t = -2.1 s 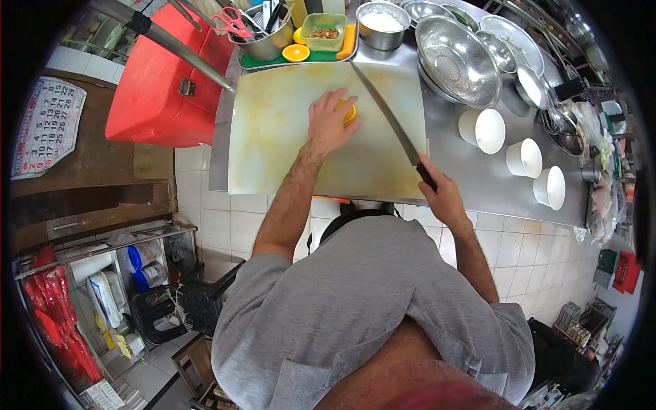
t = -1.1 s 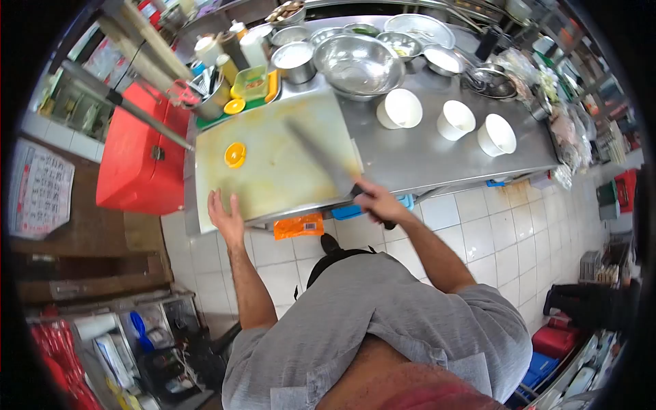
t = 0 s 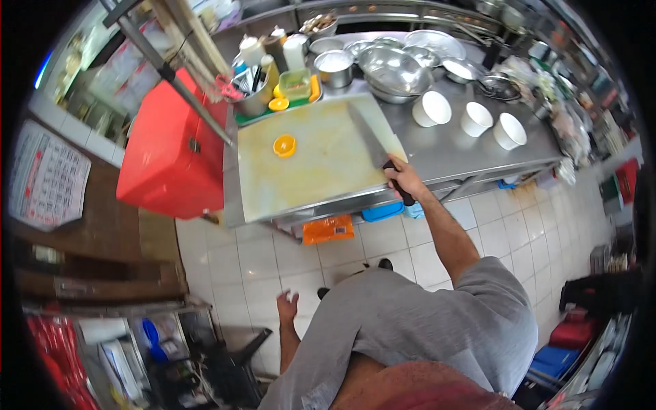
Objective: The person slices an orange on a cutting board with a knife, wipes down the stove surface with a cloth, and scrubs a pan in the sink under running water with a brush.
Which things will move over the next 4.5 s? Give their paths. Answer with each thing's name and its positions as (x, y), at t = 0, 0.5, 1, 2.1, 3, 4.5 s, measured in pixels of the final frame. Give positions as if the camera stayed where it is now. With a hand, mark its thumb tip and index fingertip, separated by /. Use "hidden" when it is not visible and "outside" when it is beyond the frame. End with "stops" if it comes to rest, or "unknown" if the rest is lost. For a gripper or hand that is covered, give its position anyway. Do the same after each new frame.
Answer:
large black-handled knife: (376, 147) (372, 128) (360, 135) (360, 135) (360, 135) hidden
left hand: (297, 295)/(290, 291) (257, 326)/(256, 328) (227, 316)/(226, 315) (140, 242)/(140, 241) (136, 182)/(138, 181) (202, 63)/(205, 62)
right hand: (388, 172)/(389, 154) (375, 156)/(385, 144) (197, 137)/(197, 126) (143, 153)/(146, 144) (120, 135)/(120, 128) (199, 32)/(202, 27)

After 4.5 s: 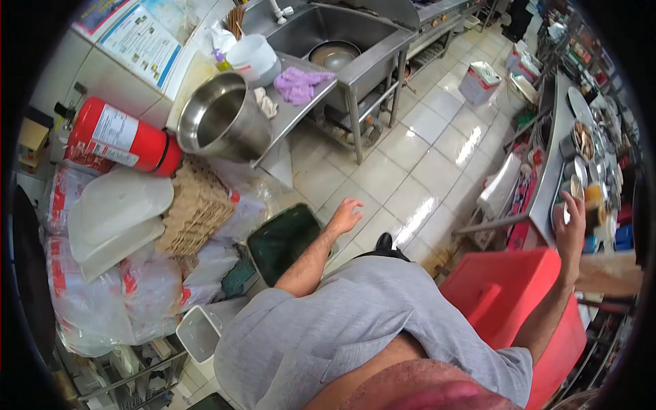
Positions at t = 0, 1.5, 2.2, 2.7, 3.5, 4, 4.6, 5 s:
small steel bowl: (336, 61) (336, 67) (360, 67) stops
beige cloth: hidden (253, 43) (253, 35) (253, 29) (302, 9) (312, 34) (312, 25) (305, 21)
purple cloth: hidden (266, 43) (266, 58) (253, 44) (306, 35) (300, 58) (297, 64) (260, 32)
left hand: (361, 215)/(361, 206) (299, 71)/(282, 74) (257, 50)/(251, 53) (239, 28)/(233, 32) (292, 10)/(290, 13) (292, 41)/(289, 45) (290, 49)/(288, 52) (252, 2)/(247, 5)
right hand: (559, 207)/(563, 192) (345, 62)/(347, 63) (354, 59)/(347, 60) (320, 32)/(318, 32) (286, 12)/(285, 11) (310, 23)/(305, 26) (311, 25)/(310, 26) (300, 20)/(301, 20)

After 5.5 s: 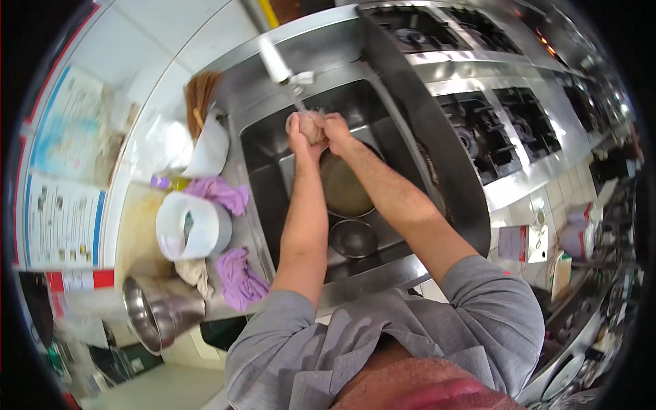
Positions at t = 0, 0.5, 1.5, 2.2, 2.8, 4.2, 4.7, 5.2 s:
beige cloth: (311, 127) (316, 139) (349, 237) (566, 266) (556, 102) (543, 81) (460, 83) (452, 149)
left hand: (290, 117)/(303, 112) (308, 117)/(308, 108) (342, 215)/(339, 204) (567, 269)/(576, 254) (507, 165)/(500, 139) (489, 176)/(471, 162) (485, 177)/(462, 166) (487, 185)/(465, 173)
right hand: (314, 116)/(316, 116) (317, 115)/(308, 116) (342, 252)/(348, 219) (565, 229)/(551, 214) (566, 86)/(562, 82) (533, 79)/(531, 77) (442, 95)/(438, 94) (453, 188)/(451, 188)

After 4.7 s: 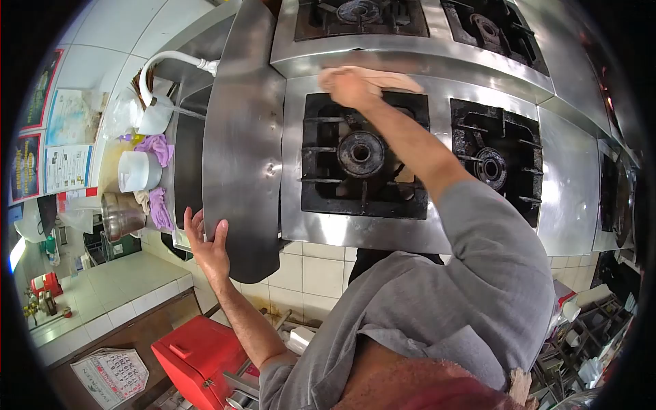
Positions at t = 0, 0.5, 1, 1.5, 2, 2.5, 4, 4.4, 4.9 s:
beige cloth: (374, 80) (289, 173) (449, 242) (459, 108) (458, 250) (378, 258) (585, 150) (567, 186) (499, 273)
left hand: (224, 222)/(189, 208) (223, 229)/(185, 215) (224, 233)/(189, 219) (226, 232)/(191, 219) (224, 234)/(192, 221) (224, 233)/(194, 220) (222, 242)/(213, 253) (233, 255)/(207, 258) (294, 306)/(269, 303)
right hand: (341, 93)/(341, 90) (287, 204)/(288, 202) (470, 226)/(469, 220) (437, 101)/(434, 93) (461, 251)/(461, 241) (352, 255)/(351, 243) (561, 140)/(564, 128) (554, 193)/(550, 179) (481, 261)/(482, 254)

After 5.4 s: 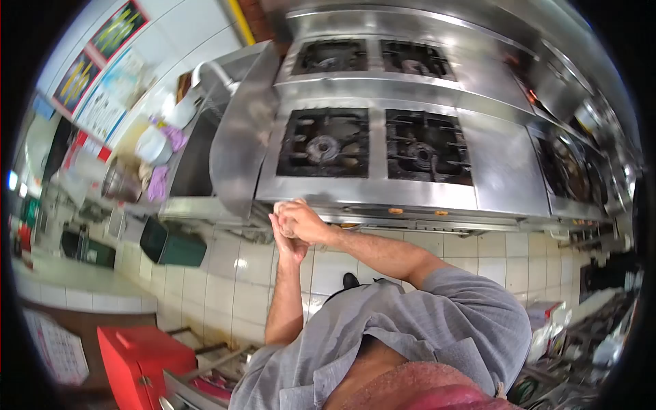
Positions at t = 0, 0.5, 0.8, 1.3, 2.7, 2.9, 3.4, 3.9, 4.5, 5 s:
small steel bowl: hidden (220, 190) (220, 190) (220, 190) (239, 196) (235, 177) (251, 204) stops
beige cloth: (290, 225) (211, 246) (183, 218) (190, 174) (150, 181) stops
brown stick brush: (184, 85) (184, 85) (184, 85) (184, 85) (184, 85) (184, 85) (184, 85) (188, 80) (140, 76) (229, 149)
left hand: (271, 217)/(293, 209) (198, 238)/(200, 237) (169, 210)/(162, 207) (177, 163)/(176, 164) (149, 176)/(139, 171) (155, 180)/(147, 172) (162, 113)/(157, 106) (185, 85)/(182, 78) (136, 69)/(134, 69) (209, 91)/(217, 89)
right hand: (290, 226)/(285, 224) (200, 230)/(205, 215) (158, 205)/(161, 205) (176, 176)/(175, 177) (226, 179)/(229, 178) (219, 165)/(221, 164) (228, 181)/(229, 178) (216, 173)/(220, 171) (174, 121)/(172, 101) (214, 168)/(230, 156)

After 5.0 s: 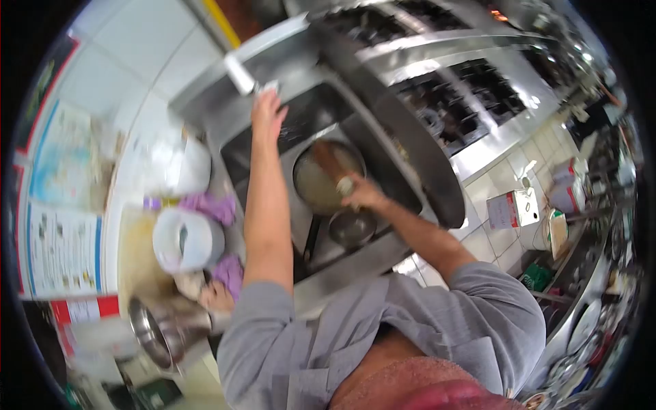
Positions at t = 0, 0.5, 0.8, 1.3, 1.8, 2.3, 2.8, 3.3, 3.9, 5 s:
brown stick brush: (333, 169) (335, 192) (324, 169) (297, 180) (307, 182) (298, 189) (322, 199) (285, 196) (299, 189) (307, 178)
black frying pan: (329, 177) (326, 174) (309, 166) (302, 178) (301, 180) (303, 181) (307, 181) (310, 179) (309, 175) (313, 174)
left hand: (273, 93)/(271, 91) (315, 237)/(306, 235) (312, 233)/(307, 233) (300, 244)/(298, 244) (294, 243)/(292, 241) (297, 244)/(294, 243) (295, 245)/(294, 241) (294, 243)/(293, 240) (294, 238)/(290, 235) (299, 240)/(296, 236)
right hand: (344, 202)/(346, 176) (345, 203)/(342, 198) (337, 176)/(334, 171) (312, 184)/(310, 180) (325, 185)/(323, 182) (316, 192)/(310, 187) (344, 200)/(327, 189) (285, 209)/(288, 200) (313, 197)/(312, 192) (322, 184)/(318, 176)

